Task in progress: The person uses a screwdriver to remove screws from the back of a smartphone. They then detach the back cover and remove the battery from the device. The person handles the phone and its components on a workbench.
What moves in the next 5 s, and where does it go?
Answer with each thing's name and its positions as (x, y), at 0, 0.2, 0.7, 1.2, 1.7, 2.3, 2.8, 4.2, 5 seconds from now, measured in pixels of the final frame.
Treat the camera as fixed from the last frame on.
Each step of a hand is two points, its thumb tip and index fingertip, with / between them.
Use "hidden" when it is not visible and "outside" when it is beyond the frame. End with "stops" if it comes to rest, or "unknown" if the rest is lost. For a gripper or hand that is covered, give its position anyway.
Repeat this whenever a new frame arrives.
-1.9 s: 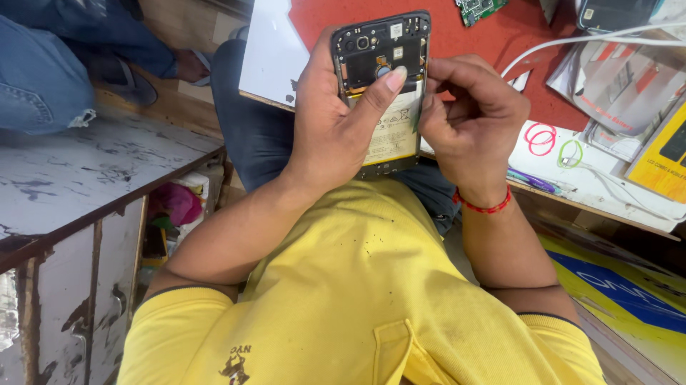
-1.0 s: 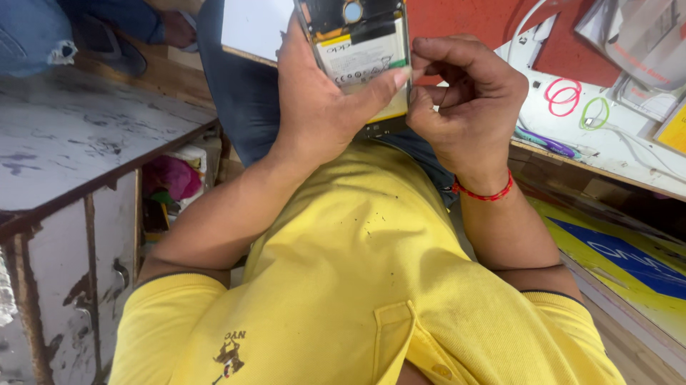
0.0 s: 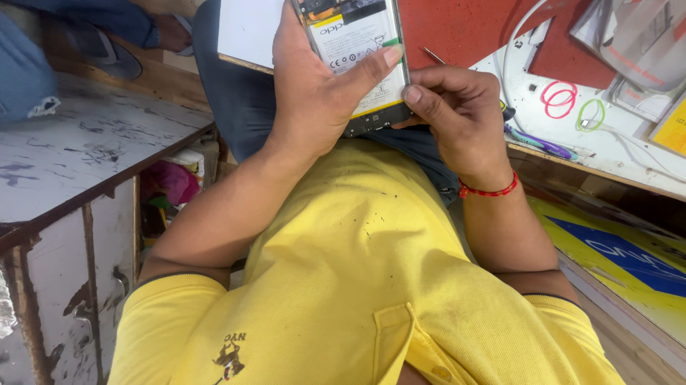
Oppo smartphone body with battery and cracked screen: (356, 43) (358, 41) (363, 50) (371, 46) (376, 6) (385, 4) outside stops
blue-edged phone back cover: hidden hidden hidden hidden hidden outside (482, 31) (444, 38) (470, 35)
left hand: (392, 51)/(349, 15) (392, 51)/(350, 14) (399, 60)/(361, 15) (398, 59)/(360, 17) (379, 25)/outside (381, 34)/outside outside (413, 25)/(414, 9) (421, 36)/outside
right hand: (414, 91)/(401, 82) (438, 77)/(422, 68) (421, 73)/(424, 74) (416, 85)/(417, 66) unknown

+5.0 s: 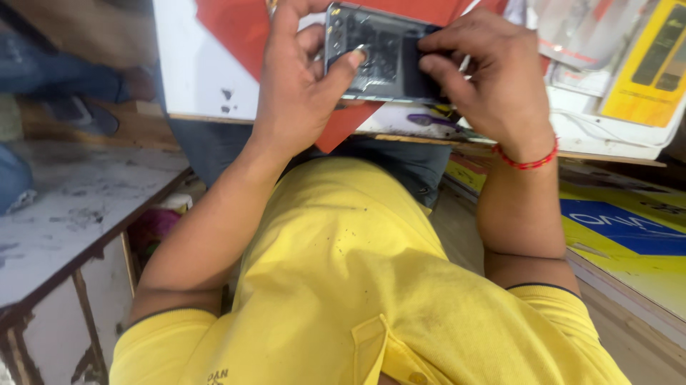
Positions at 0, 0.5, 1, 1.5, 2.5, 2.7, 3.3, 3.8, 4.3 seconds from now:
blue-edged phone back cover: (388, 56) (401, 54) (404, 73) (405, 91) (411, 101) (409, 101) (407, 100) (406, 98) (413, 101)
left hand: (354, 57)/(329, 3) (358, 55)/(337, 9) (368, 72)/(348, 16) (364, 82)/(347, 45) (390, 59)/(389, 60) (390, 60)/(389, 61) (391, 59)/(392, 59) (393, 59)/(393, 60) (395, 62)/(394, 65)
right hand: (430, 61)/(429, 46) (486, 42)/(479, 34) (441, 64)/(449, 52) (456, 63)/(471, 51) (429, 68)/(438, 68) (429, 68)/(438, 68) (427, 66)/(434, 69) (424, 63)/(437, 69) (430, 61)/(434, 58)

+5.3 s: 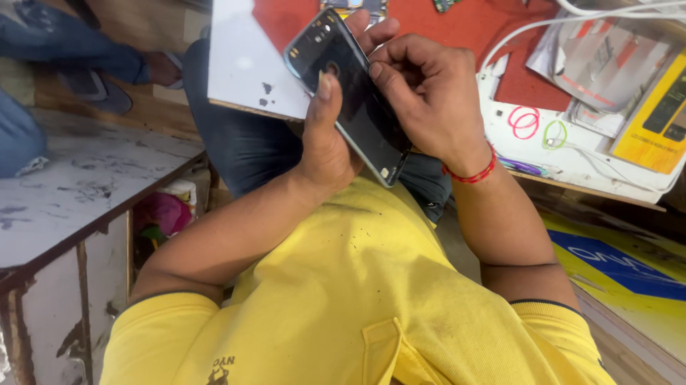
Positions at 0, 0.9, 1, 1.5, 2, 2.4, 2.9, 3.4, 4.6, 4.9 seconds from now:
Oppo smartphone body with battery and cracked screen: (354, 6) (354, 6) (354, 6) (361, 33) (363, 34) (345, 57) (328, 66) (325, 72) (312, 73) (359, 158)
blue-edged phone back cover: (354, 98) (340, 100) (332, 100) (264, 92) (269, 95) (279, 97) (278, 101) (293, 95) (305, 104) (365, 138)
left hand: (327, 88)/(364, 30) (306, 62)/(347, 33) (288, 61)/(328, 29) (192, 62)/(248, 27) (205, 60)/(255, 26) (213, 53)/(279, 28) (222, 53)/(274, 41) (233, 43)/(288, 26) (302, 62)/(317, 24) (308, 137)/(315, 111)
right hand: (380, 66)/(382, 63) (391, 59)/(387, 58) (395, 47)/(408, 32) (350, 69)/outside (355, 48)/(380, 6) (360, 44)/(368, 24) (353, 46)/(362, 17) (349, 69)/(341, 33) (368, 98)/(376, 56) (407, 162)/(406, 145)

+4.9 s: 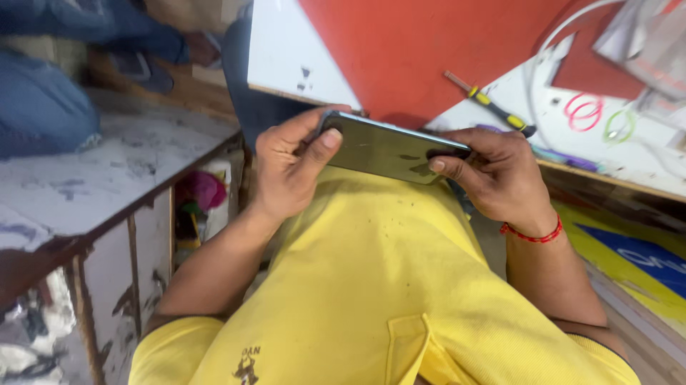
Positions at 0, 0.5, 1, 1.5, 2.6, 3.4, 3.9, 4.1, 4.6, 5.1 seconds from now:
Oppo smartphone body with battery and cracked screen: (388, 150) (412, 170) (412, 137) (442, 77) outside outside (377, 55) (376, 54) (380, 58) (396, 70)
blue-edged phone back cover: (394, 128) (413, 159) (406, 128) (431, 70) outside outside (379, 41) (389, 44) (395, 48) (392, 67)
left hand: (337, 126)/(344, 99) (377, 166)/(384, 152) (382, 148)/(379, 124) (444, 87)/(450, 51) (393, 7)/outside (413, 13)/outside (400, 52)/outside (413, 63)/outside (427, 72)/outside (414, 85)/outside
right hand: (436, 156)/(436, 137) (445, 173)/(445, 151) (449, 147)/(455, 125) (448, 80)/(458, 50) (418, 12)/outside (431, 20)/outside (431, 111)/(432, 86) (450, 97)/(446, 98) (436, 109)/(442, 109) (435, 128)/(436, 124)

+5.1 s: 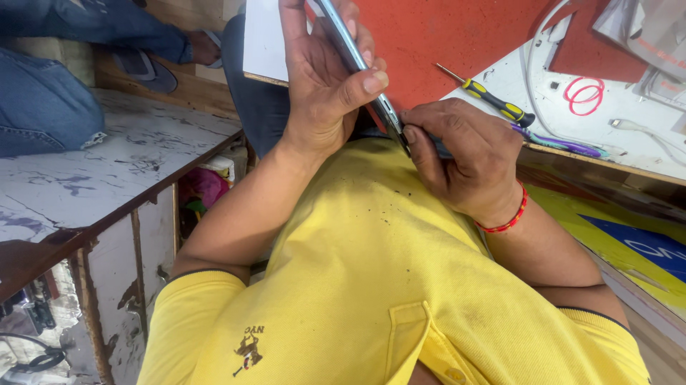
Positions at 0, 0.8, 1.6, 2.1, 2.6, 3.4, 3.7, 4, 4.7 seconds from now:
Oppo smartphone body with battery and cracked screen: (359, 64) outside outside outside outside outside outside outside outside
blue-edged phone back cover: (362, 60) hidden outside outside outside outside outside outside outside
left hand: (386, 78)/outside outside outside outside outside (443, 6)/outside (444, 13)/outside (421, 26)/outside (429, 55)/outside
right hand: (412, 122)/(411, 117) (470, 21)/outside (448, 26)/outside outside (449, 22)/(443, 13) (455, 31)/outside (455, 35)/(463, 4) (431, 53)/(447, 13) (462, 9)/outside

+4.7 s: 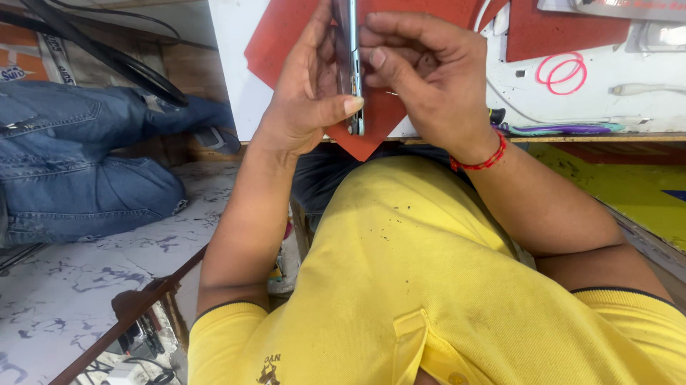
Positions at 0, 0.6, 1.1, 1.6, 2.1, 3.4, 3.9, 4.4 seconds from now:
Oppo smartphone body with battery and cracked screen: (347, 56) (346, 40) (356, 39) (354, 50) (351, 55) (366, 58) (366, 64) (367, 66)
blue-edged phone back cover: (355, 53) (377, 41) (390, 33) (384, 46) (378, 55) (387, 67) (390, 66) (391, 70)
left hand: (356, 104)/outside (374, 94)/outside (389, 94)/outside (378, 99)/(331, 2) (362, 97)/(337, 17) (383, 102)/(347, 22) (378, 107)/(353, 22) (380, 111)/(355, 31)
right hand: (379, 54)/(376, 20) (401, 10)/outside (398, 39)/outside (397, 44)/(375, 18) (388, 36)/(379, 26) (408, 78)/(399, 73) (402, 98)/(392, 87) (397, 107)/(389, 95)

